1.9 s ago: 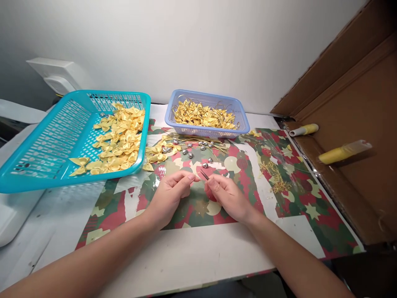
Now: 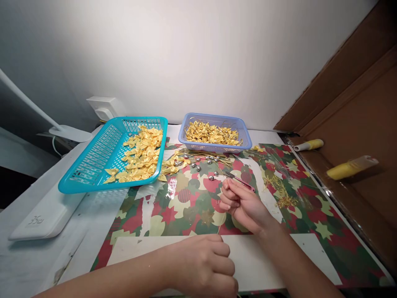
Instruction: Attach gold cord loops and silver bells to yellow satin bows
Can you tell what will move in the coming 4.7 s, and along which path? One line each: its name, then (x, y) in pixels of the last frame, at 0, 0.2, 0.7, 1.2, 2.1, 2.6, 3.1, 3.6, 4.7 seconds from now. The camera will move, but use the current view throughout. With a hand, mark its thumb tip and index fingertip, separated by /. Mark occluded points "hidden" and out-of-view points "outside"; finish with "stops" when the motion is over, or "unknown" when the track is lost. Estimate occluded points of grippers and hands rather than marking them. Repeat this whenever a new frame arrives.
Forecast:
yellow satin bow: hidden hidden hidden (210, 181) (202, 180) stops
gold cord piece: hidden hidden (207, 209) (215, 203) (207, 204) (207, 205) (206, 205) (208, 202) (208, 199)
left hand: outside/(232, 289) (195, 190)/(205, 181) (173, 166)/(177, 176) (210, 182)/(205, 184) (205, 186)/(200, 194) (207, 190)/(196, 185) (205, 195)/(203, 188) (205, 195)/(204, 187) (205, 199)/(205, 188)
right hand: (227, 179)/(228, 190) (236, 171)/(235, 178) (231, 177)/(231, 183) (217, 188)/(218, 191) (220, 199)/(209, 203) (217, 194)/(214, 198) (217, 197)/(213, 204) stops

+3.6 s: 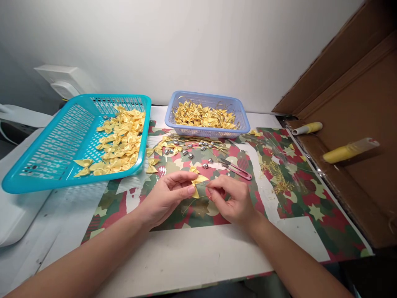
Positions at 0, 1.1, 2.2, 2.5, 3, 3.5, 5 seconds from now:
yellow satin bow: (197, 185) (197, 188) (195, 189) (194, 188) (195, 189) (196, 190) (195, 192)
left hand: (197, 188)/(196, 177) (197, 192)/(197, 179) (195, 192)/(198, 180) (193, 192)/(196, 179) (195, 193)/(197, 178) (197, 194)/(198, 179) (197, 196)/(201, 181)

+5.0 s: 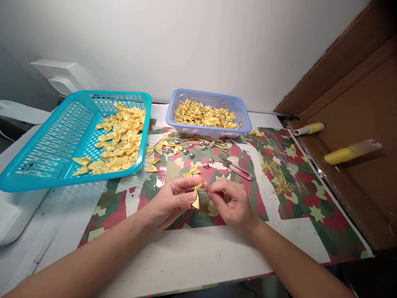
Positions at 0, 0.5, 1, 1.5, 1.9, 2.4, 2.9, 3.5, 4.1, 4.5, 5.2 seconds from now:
yellow satin bow: (197, 193) (198, 195) (196, 190) (196, 188) (196, 191) (197, 192) (201, 186) (202, 187) (203, 194) stops
gold cord piece: (203, 190) (203, 191) (203, 191) (203, 191) (202, 191) (202, 191) hidden hidden hidden (220, 179) (235, 175)
left hand: (198, 197)/(202, 181) (199, 197)/(203, 185) (196, 192)/(201, 180) (197, 190)/(200, 178) (198, 193)/(202, 181) (199, 194)/(203, 180) (205, 189)/(207, 177) (206, 190)/(207, 178) (206, 191)/(210, 183) (208, 193)/(209, 181) (204, 192)/(210, 181)
right hand: (211, 192)/(209, 199) (207, 192)/(205, 195) (207, 189)/(204, 193) (210, 189)/(206, 195) (209, 191)/(206, 199) (206, 191)/(204, 195) (205, 186)/(201, 194) (205, 187)/(201, 195) (204, 186)/(201, 191) (243, 167)/(239, 174) (279, 158)/(273, 164)

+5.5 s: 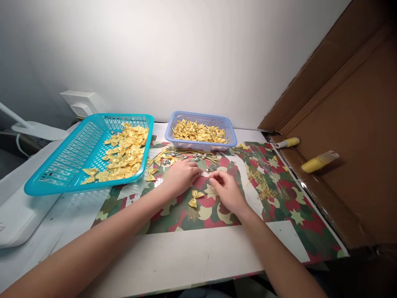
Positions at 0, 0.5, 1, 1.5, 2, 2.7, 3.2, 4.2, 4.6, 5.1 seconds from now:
yellow satin bow: (195, 198) (195, 198) (195, 198) (195, 198) (197, 196) (196, 188) (195, 184) (186, 176) (196, 185) (195, 187)
gold cord piece: (204, 185) (203, 184) (203, 185) (202, 185) (217, 195) (201, 190) (199, 189) (205, 191) (198, 192) (198, 192)
small silver bell: (200, 175) (202, 174) (205, 178) (207, 196) (203, 202) (203, 199) (204, 200) hidden hidden (203, 184)
left hand: (199, 173)/(204, 175) (204, 171)/(205, 176) (206, 181)/(207, 180) (199, 182)/(198, 184) (191, 198)/(191, 200) (187, 192)/(191, 196) (194, 188)/(192, 191) (186, 175)/(185, 176) (196, 187)/(193, 189) (194, 191)/(191, 193)
right hand: (211, 177)/(209, 179) (208, 179)/(203, 183) (204, 182)/(208, 179) (207, 183)/(205, 186) (251, 177)/(243, 182) (203, 183)/(203, 190) (205, 183)/(199, 187) (240, 189)/(232, 186) (201, 191)/(204, 205) (201, 193)/(210, 205)

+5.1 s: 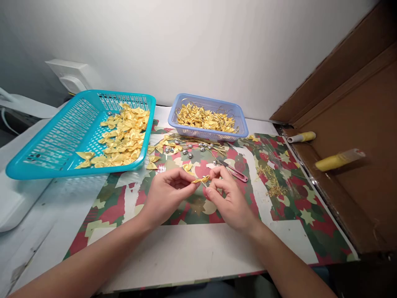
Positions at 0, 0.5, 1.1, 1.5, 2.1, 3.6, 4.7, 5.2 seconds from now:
left hand: (200, 185)/(196, 186) (197, 186)/(197, 187) (194, 189)/(198, 191) (192, 186)/(193, 187) (192, 187)/(193, 189) (192, 196)/(201, 201) (192, 198)/(199, 203) (191, 194)/(194, 203)
right hand: (207, 187)/(217, 201) (208, 188)/(219, 201) (207, 187)/(214, 200) (209, 193)/(217, 205) (209, 192)/(217, 204) (202, 190)/(199, 197) (200, 190)/(201, 198) (198, 189)/(200, 198)

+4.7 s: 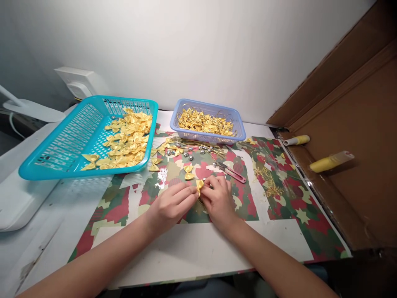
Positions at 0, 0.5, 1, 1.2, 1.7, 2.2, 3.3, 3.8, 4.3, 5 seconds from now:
gold cord piece: hidden hidden (205, 185) (201, 188) (199, 189) (201, 190) (196, 192) (197, 192) (198, 194) (195, 198)
left hand: (194, 197)/(200, 203) (193, 194)/(196, 202) (200, 185)/(193, 184) (201, 188)/(197, 187) (196, 187)/(191, 188) (191, 189)/(191, 192) (190, 186)/(193, 192) (189, 188)/(193, 193) (190, 191)/(197, 198) (189, 192)/(193, 199)
right hand: (200, 190)/(201, 199) (199, 190)/(200, 199) (213, 186)/(214, 200) (205, 186)/(204, 200) (203, 189)/(203, 203) (204, 194)/(209, 207) (201, 190)/(208, 202) (201, 190)/(207, 202) (199, 192)/(205, 204) (199, 195)/(202, 198)

